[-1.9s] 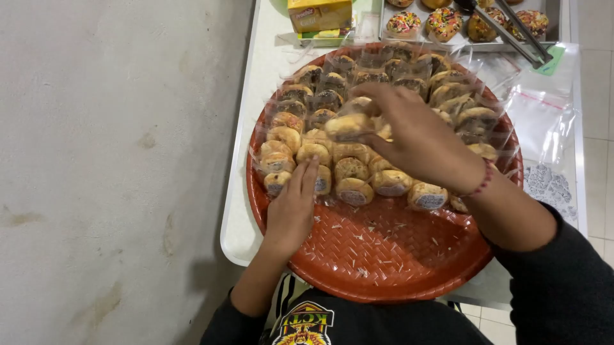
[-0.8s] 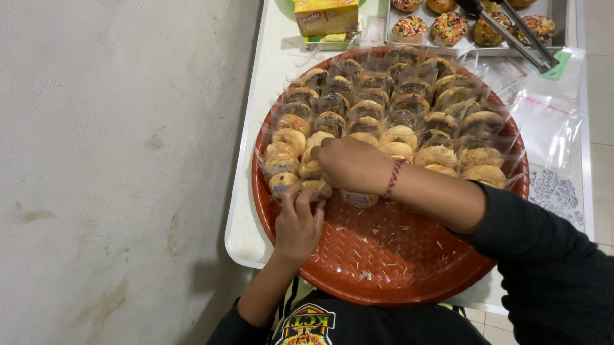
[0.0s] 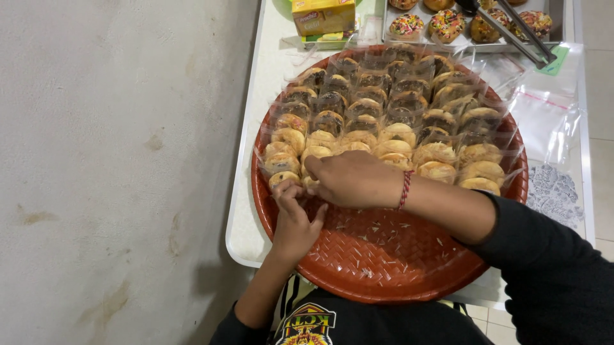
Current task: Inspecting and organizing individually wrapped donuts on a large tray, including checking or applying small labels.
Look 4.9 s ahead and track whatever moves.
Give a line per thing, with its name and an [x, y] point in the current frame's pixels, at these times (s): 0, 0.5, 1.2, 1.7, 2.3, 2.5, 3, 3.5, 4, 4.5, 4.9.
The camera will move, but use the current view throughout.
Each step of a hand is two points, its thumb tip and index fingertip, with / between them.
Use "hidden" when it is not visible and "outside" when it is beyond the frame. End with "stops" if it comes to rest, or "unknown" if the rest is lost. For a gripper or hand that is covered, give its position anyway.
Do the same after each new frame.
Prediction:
wrapped crumb-topped donut: [355, 171] [355, 171] [355, 171] [355, 171] [355, 171] [357, 169] [388, 126] [436, 156] [405, 186] [393, 162] [387, 161]
wrapped labeled donut: [358, 195] [358, 195] [358, 195] [354, 186] [357, 188] [357, 188] [357, 180] [354, 176] [354, 176] hidden hidden
left hand: [324, 206]/[302, 193] [328, 194]/[305, 177] [345, 225]/[343, 225] [368, 222]/[369, 192] [369, 229]/[365, 203] [368, 228]/[364, 206] [370, 217]/[368, 194] [361, 223]/[361, 210] [387, 195]/[391, 177] [379, 169]/[378, 151] [367, 169]/[365, 150]
right hand: [317, 197]/[321, 182] [319, 172]/[321, 157] [570, 131]/[571, 130] [583, 132]/[587, 134] [404, 149]/[403, 140] [368, 160]/[368, 147] [408, 132]/[417, 124] [460, 160]/[470, 147] [434, 195]/[435, 177] [571, 182]/[574, 181] [536, 182]/[553, 170]

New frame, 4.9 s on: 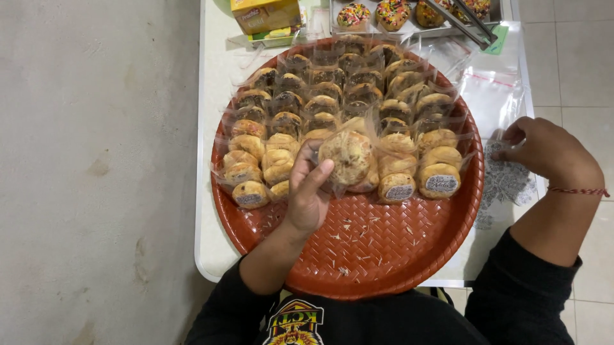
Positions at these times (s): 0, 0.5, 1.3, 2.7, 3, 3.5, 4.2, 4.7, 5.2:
wrapped crumb-topped donut: [346, 157] [345, 143] [359, 156] [358, 147] [360, 146] [361, 147] [366, 151] [399, 123] [387, 130]
round printed label: hidden hidden [415, 130] [372, 147] [368, 148] [367, 152] [369, 160] [393, 132] [382, 139]
left hand: [328, 168]/[325, 147] [328, 157]/[324, 138] [347, 159]/[343, 145] [352, 155]/[344, 141] [353, 154]/[344, 140] [355, 156]/[345, 140] [361, 165]/[345, 143] [338, 207]/[327, 172] [332, 198]/[325, 173]
right hand: [493, 156]/[507, 143] [505, 148]/[505, 146] [430, 132]/[430, 126] [430, 139]/[402, 137] [422, 145]/[396, 141] [419, 151]/[394, 142] [376, 183]/[401, 99] [392, 139]/[442, 84] [385, 146]/[420, 90]

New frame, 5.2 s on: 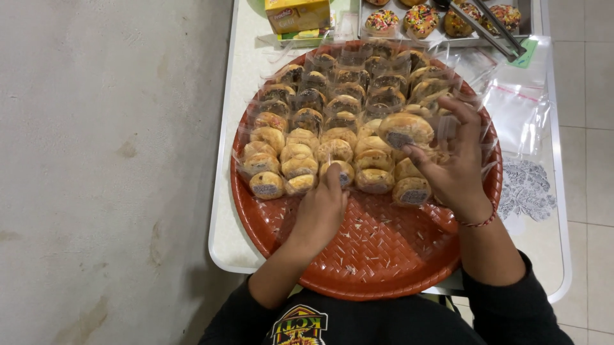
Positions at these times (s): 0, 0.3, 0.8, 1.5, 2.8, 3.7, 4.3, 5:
wrapped crumb-topped donut: [406, 131] [359, 140] [330, 150] [332, 165] [336, 169] hidden hidden hidden
round printed label: [400, 140] [359, 149] [332, 160] hidden hidden hidden hidden hidden
wrapped golden donut with brown specks: [373, 162] [373, 162] [373, 162] [373, 162] [373, 162] [385, 150] [372, 129] [375, 154]
wrapped labeled donut: [337, 174] [336, 181] [335, 181] [334, 182] [335, 183] [337, 186] [339, 188] hidden
left hand: [344, 197]/[339, 171] [359, 223]/[339, 188] [358, 226]/[342, 192] [355, 233]/[361, 194] [353, 219]/[351, 181] [387, 180]/[353, 118] [372, 139]/[359, 116] [378, 163]/[367, 141]
right hand: [402, 148]/[441, 95] [372, 159]/[370, 114] [343, 157]/[339, 138] [343, 167]/[344, 156] [418, 155]/[412, 141] [428, 145]/[422, 133] [539, 161]/[539, 159] [495, 181]/[501, 180]

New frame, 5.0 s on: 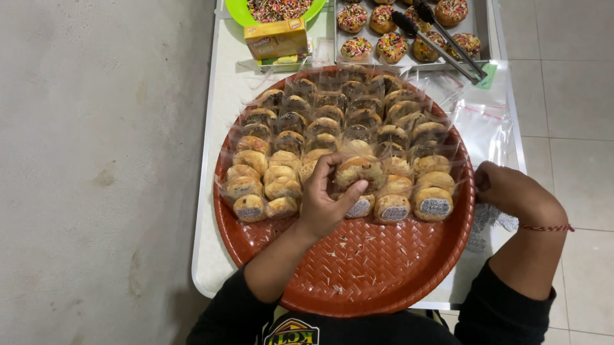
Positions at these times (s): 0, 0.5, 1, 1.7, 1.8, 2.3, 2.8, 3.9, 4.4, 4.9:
wrapped golden donut with brown specks: [360, 174] [356, 173] [353, 171] [351, 169] [351, 169] [352, 168] [350, 163] [360, 163] stops
round printed label: hidden hidden hidden hidden hidden [509, 163] [408, 127] [395, 129] [380, 140] [382, 141]
left hand: [363, 183]/[351, 162] [358, 182]/[347, 163] [357, 180]/[343, 158] [353, 178]/[340, 156] [353, 177]/[340, 157] [355, 177]/[342, 156] [354, 172]/[341, 151] [356, 167]/[339, 141] stops
right hand: [473, 194]/[478, 192] [481, 194]/[490, 194] [472, 198]/[479, 204] [481, 192]/[482, 194] [483, 192]/[482, 190] [517, 156]/[504, 146] [422, 114]/[416, 109] [406, 120]/[416, 109] [390, 136]/[392, 129] [419, 133]/[390, 127]

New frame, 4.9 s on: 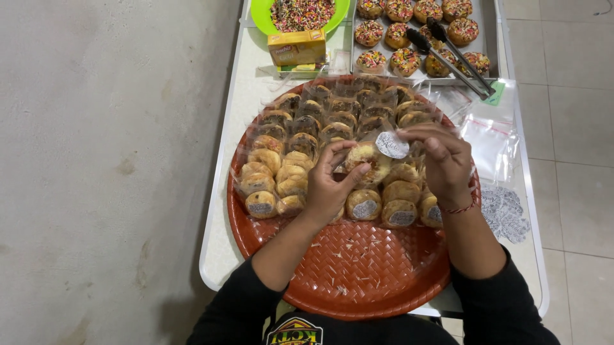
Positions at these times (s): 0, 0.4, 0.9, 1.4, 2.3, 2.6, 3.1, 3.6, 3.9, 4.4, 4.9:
wrapped golden donut with brown specks: [367, 164] [368, 163] [367, 162] [366, 160] [365, 157] [366, 157] [366, 158] [376, 160] [397, 142] [367, 164] [367, 166]
round printed label: [392, 145] [392, 142] [385, 150] [382, 150] [372, 160] [371, 161] [369, 164] [377, 168] [393, 148] [370, 167] [376, 169]
left hand: [365, 165]/[351, 144] [364, 164]/[350, 144] [365, 165]/[350, 144] [363, 162]/[347, 143] [363, 164]/[347, 144] [363, 163]/[346, 143] [365, 165]/[348, 144] [378, 180]/[356, 151] [375, 211]/[365, 169] [368, 237]/[361, 209] [377, 238]/[363, 205]
right hand: [428, 138]/[400, 132] [438, 135]/[405, 134] [432, 141]/[397, 139] [433, 142]/[401, 132] [430, 151]/[394, 140] [429, 152]/[392, 140] [425, 158]/[390, 147] [381, 173]/[381, 144] [394, 147]/[406, 128] [378, 166]/[386, 152] [381, 171]/[387, 155]

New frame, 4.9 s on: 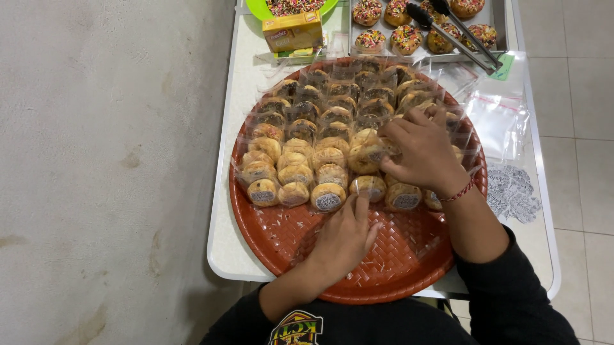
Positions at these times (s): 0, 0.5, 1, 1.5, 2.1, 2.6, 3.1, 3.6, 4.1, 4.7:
wrapped golden donut with brown specks: [368, 153] [365, 160] [364, 171] [366, 172] [366, 172] [366, 172] [366, 172] [366, 172] [366, 172] hidden
round printed label: [378, 156] [374, 163] [371, 170] [367, 176] [367, 176] [367, 176] [367, 176] [367, 176] hidden hidden
wrapped golden donut: [403, 179] [403, 179] [403, 179] [403, 179] [403, 179] [403, 179] [404, 175] [416, 149] [418, 163] [370, 170]
left hand: [380, 226]/[365, 193] [380, 226]/[366, 192] [383, 230]/[371, 185] [386, 230]/[372, 217] [376, 227]/[385, 196] [398, 256]/[409, 229] [408, 235]/[409, 217] [399, 231]/[409, 201] [400, 208]/[374, 171] [373, 190]/[362, 166]
right hand: [382, 157]/[388, 141] [373, 165]/[374, 149] [375, 171]/[370, 157] [373, 148]/[378, 135] [416, 202]/[411, 173] [426, 200]/[434, 195] [422, 164]/[428, 169] [449, 156]/[449, 146] [448, 174]/[455, 162] [512, 196]/[520, 181]

